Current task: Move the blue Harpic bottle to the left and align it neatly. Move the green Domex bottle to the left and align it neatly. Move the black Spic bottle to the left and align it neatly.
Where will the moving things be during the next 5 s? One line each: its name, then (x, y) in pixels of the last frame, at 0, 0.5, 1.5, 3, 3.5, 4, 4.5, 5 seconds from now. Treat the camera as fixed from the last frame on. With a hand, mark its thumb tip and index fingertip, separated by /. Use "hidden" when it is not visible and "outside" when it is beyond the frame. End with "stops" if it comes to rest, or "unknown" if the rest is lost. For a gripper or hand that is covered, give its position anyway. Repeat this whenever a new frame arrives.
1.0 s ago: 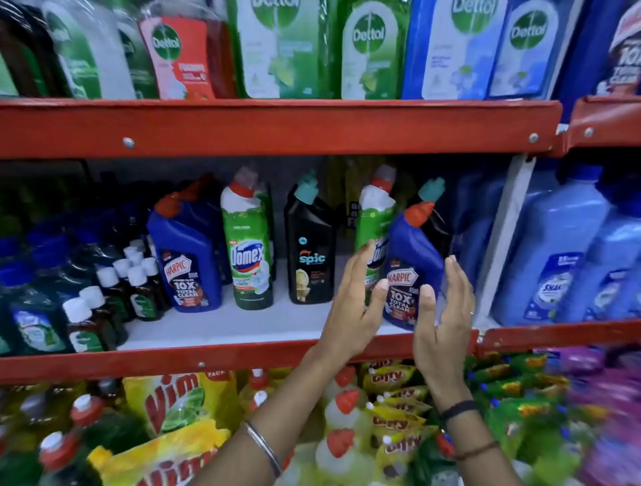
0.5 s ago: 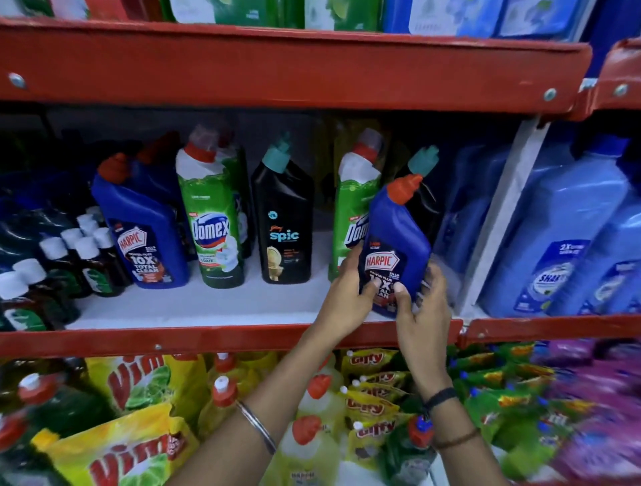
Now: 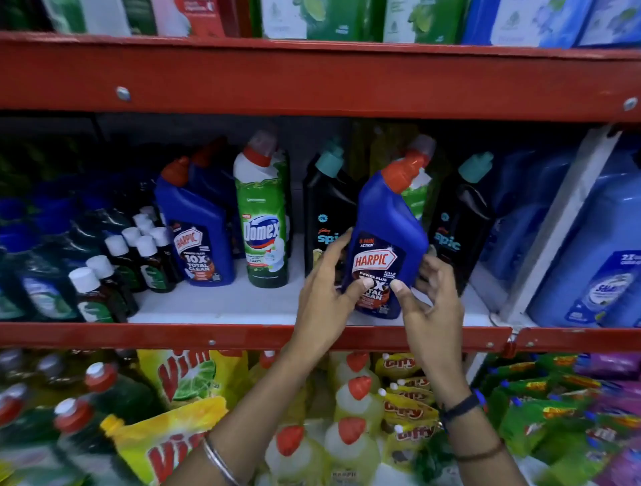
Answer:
blue Harpic bottle: (386, 246) (231, 241) (172, 249) stops
green Domex bottle: (419, 190) (419, 190) (419, 190) (299, 230) (251, 228) stops
black Spic bottle: (461, 228) (461, 228) (461, 228) (461, 228) (461, 228) (461, 228) (461, 228) (442, 239)
left hand: (364, 280)/(351, 230) (218, 275)/(195, 233) (226, 270)/(205, 232) (279, 280)/(264, 228) (240, 279)/(223, 228) (264, 286)/(255, 249) (416, 252)/(408, 218) (410, 258)/(414, 239)
right hand: (395, 280)/(414, 254) (246, 270)/(257, 250) (280, 262)/(289, 248) (302, 266)/(320, 240) (260, 264)/(277, 236) (318, 265)/(327, 244) (451, 264)/(492, 236) (438, 272)/(458, 250)

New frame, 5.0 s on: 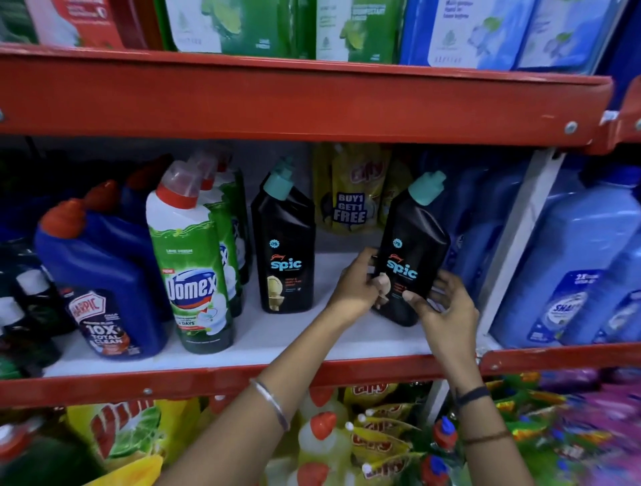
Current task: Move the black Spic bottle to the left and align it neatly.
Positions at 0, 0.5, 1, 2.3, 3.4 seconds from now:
black Spic bottle: (409, 256) (315, 257) (294, 264) (288, 269) (288, 269)
left hand: (377, 277)/(381, 257) (291, 296)/(283, 265) (278, 297)/(264, 265) (143, 306)/(165, 259) (12, 311)/(48, 266)
right hand: (405, 291)/(425, 267) (324, 304)/(336, 270) (308, 302)/(318, 273) (209, 307)/(221, 271) (107, 315)/(151, 280)

